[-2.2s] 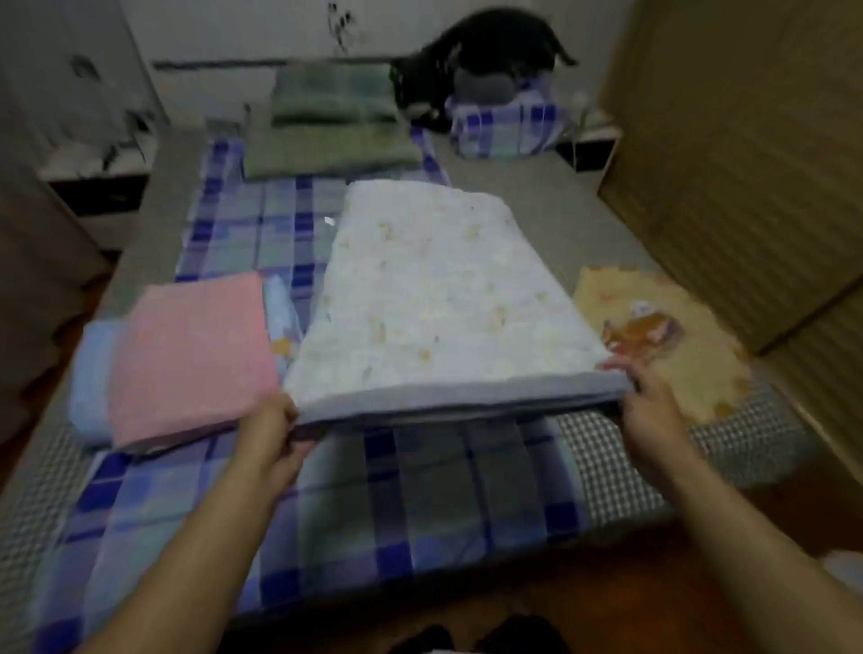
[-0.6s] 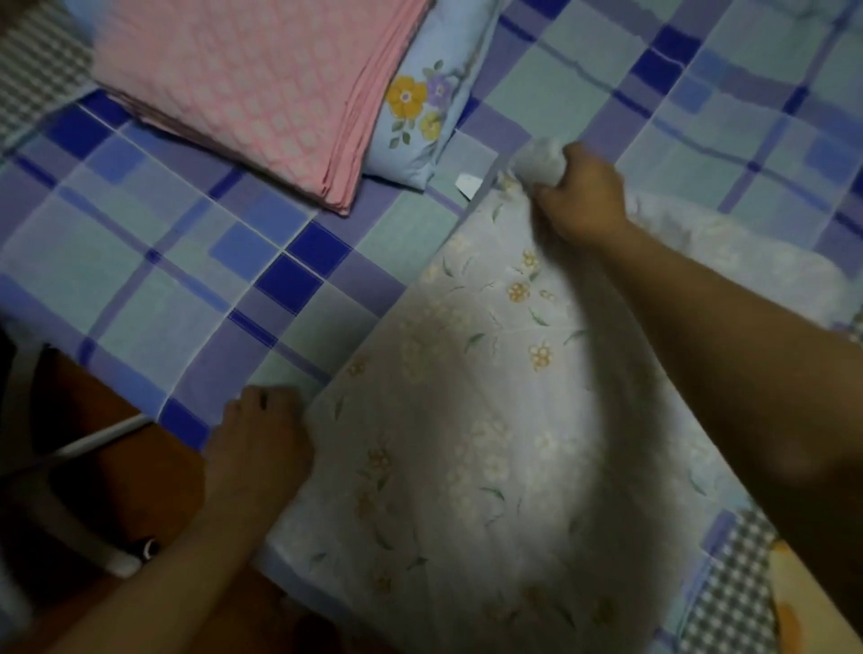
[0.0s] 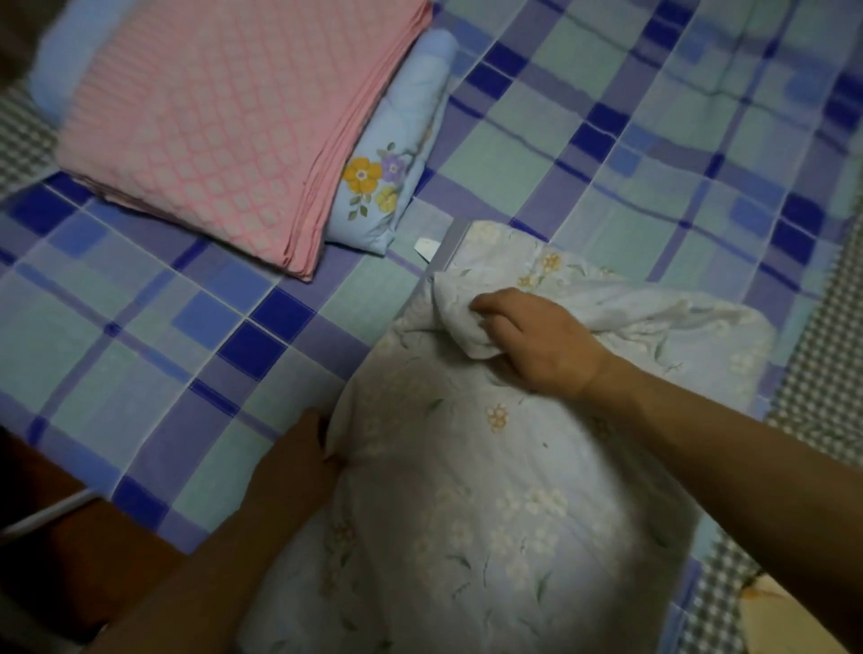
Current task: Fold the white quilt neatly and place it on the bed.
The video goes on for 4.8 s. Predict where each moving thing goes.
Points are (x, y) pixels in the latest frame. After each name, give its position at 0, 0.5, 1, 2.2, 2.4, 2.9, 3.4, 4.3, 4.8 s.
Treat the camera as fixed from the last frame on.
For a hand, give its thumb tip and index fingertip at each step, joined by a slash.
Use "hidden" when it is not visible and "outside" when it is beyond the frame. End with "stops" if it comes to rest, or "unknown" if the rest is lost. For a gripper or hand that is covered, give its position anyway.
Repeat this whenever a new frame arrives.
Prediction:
white floral quilt: (506, 465) (493, 447) (519, 433) (544, 399) (536, 398) (535, 400) (531, 397) (565, 391) (550, 417)
left hand: (347, 442)/(334, 432) (322, 462)/(320, 453) (396, 300)/(394, 282) (500, 225)/(496, 245) (510, 252)/(489, 264) (475, 229)/(460, 218) (457, 262)/(448, 262) (491, 236)/(508, 224) (508, 307)/(499, 267)
right hand: (484, 343)/(484, 318) (500, 253)/(507, 234) (506, 315)/(502, 310) (521, 272)/(525, 250) (521, 284)/(523, 270) (526, 283)/(535, 267) (526, 221)/(529, 236) (706, 307)/(711, 321) (630, 356)/(657, 327)

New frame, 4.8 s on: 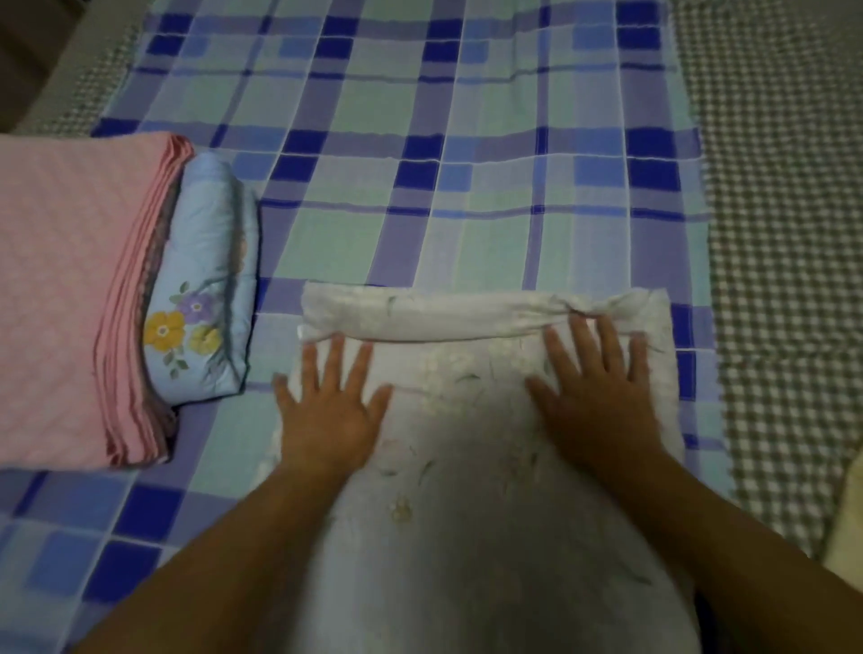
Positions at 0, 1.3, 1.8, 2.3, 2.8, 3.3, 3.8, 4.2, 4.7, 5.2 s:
white floral quilt: (479, 492) outside outside (455, 584) (481, 451) (450, 439) (469, 433) (466, 426) (465, 425) (460, 431)
left hand: (383, 387)/(362, 345) outside outside outside/(81, 403) (283, 439)/(276, 433) (262, 447)/(267, 428) (277, 470)/(266, 455) (429, 379)/(402, 325) (414, 342)/(403, 293) (311, 365)/(320, 384)
right hand: (530, 382)/(549, 331) outside outside (746, 640)/(670, 629) (675, 422)/(707, 417) (639, 367)/(649, 357) (634, 358)/(658, 359) (564, 362)/(607, 322) (563, 348)/(604, 301) (612, 378)/(623, 390)

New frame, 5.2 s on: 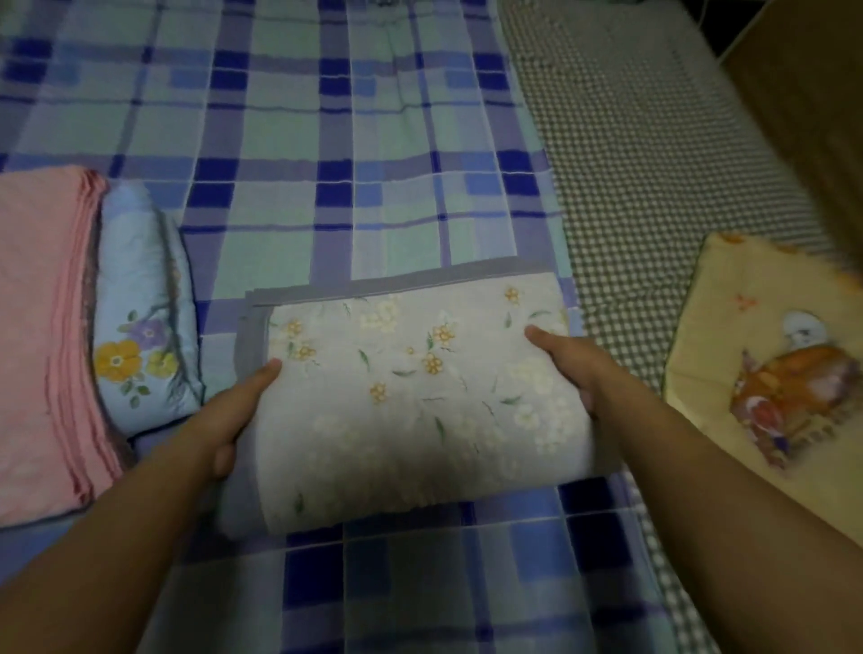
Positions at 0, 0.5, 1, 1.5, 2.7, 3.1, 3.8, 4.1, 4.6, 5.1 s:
white floral quilt: (418, 394) (801, 533) (842, 507) outside outside outside hidden hidden hidden hidden
pink towel blanket: (43, 344) (43, 344) (43, 344) (43, 344) (43, 344) (43, 344) (43, 344) (25, 346) (161, 391) (260, 438)
left hand: (284, 363)/(285, 385) (674, 441)/(647, 443) (752, 428)/(718, 434) (825, 518)/(750, 522) outside/(850, 429) (795, 491)/(733, 445) outside outside outside outside
right hand: (519, 329)/(527, 341) outside outside outside outside outside (6, 578)/(129, 517) outside/(61, 441) (163, 331)/(156, 333) (305, 488)/(332, 486)

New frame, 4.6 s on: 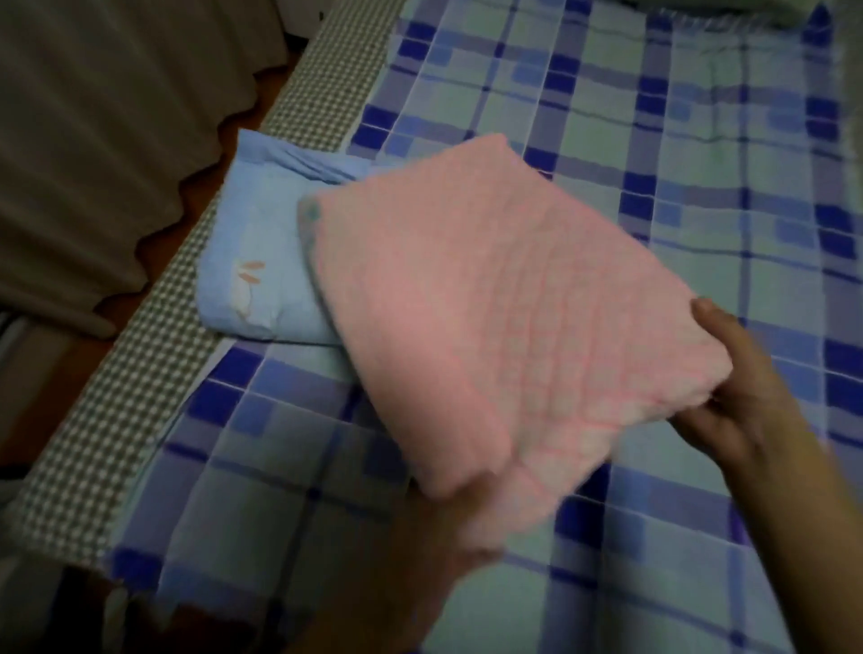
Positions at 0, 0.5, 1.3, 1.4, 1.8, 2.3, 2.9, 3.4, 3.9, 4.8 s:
pink towel blanket: (506, 330) (543, 391) (618, 585) (617, 584) (602, 580) outside outside outside outside outside
left hand: (498, 505)/(480, 491) (444, 301)/(404, 278) (452, 463)/(435, 492) (434, 445)/(431, 470) (455, 477)/(432, 490) outside outside outside outside outside
right hand: (691, 304)/(644, 299) (630, 451)/(618, 457) (720, 512)/(734, 510) (714, 495)/(732, 487) (699, 511)/(725, 509) outside outside outside outside outside

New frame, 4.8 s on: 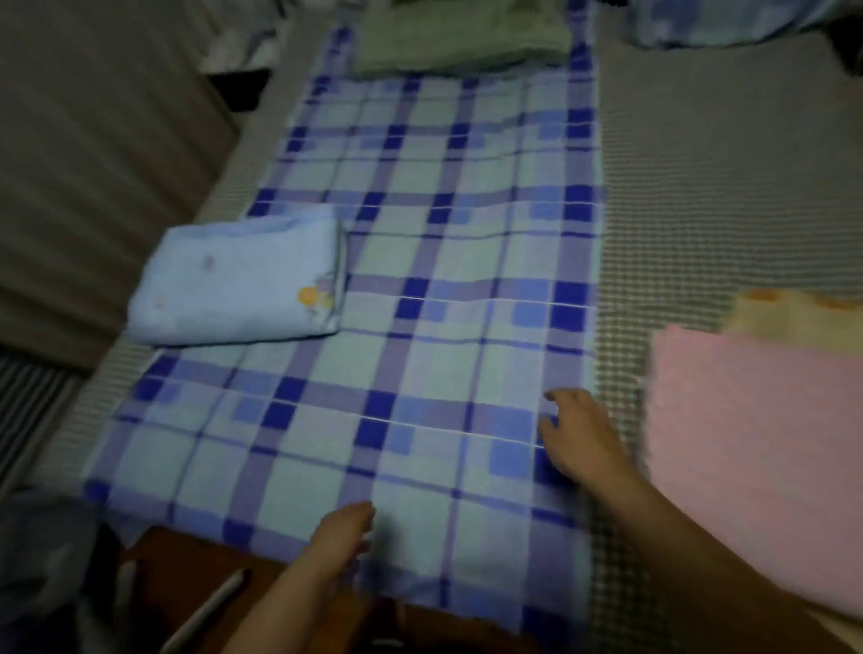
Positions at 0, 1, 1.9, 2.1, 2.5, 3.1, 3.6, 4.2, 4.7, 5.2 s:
light blue embroidered quilt: (240, 281) (202, 281) (274, 352) (284, 359) (265, 345) (263, 347) (254, 395) outside outside outside
left hand: (381, 510)/(382, 520) (150, 325)/(160, 316) (242, 345)/(242, 335) (213, 305)/(215, 295) (181, 298)/(167, 284) (235, 343)/(216, 330) (244, 364)/(251, 388) (694, 343)/(651, 368) outside/(852, 404) (790, 423)/(744, 379)
right hand: (544, 423)/(549, 400) (316, 296)/(327, 291) (336, 321)/(363, 304) (285, 306)/(306, 288) (288, 307)/(309, 292) (376, 328)/(423, 338) (425, 391)/(452, 404) outside outside outside

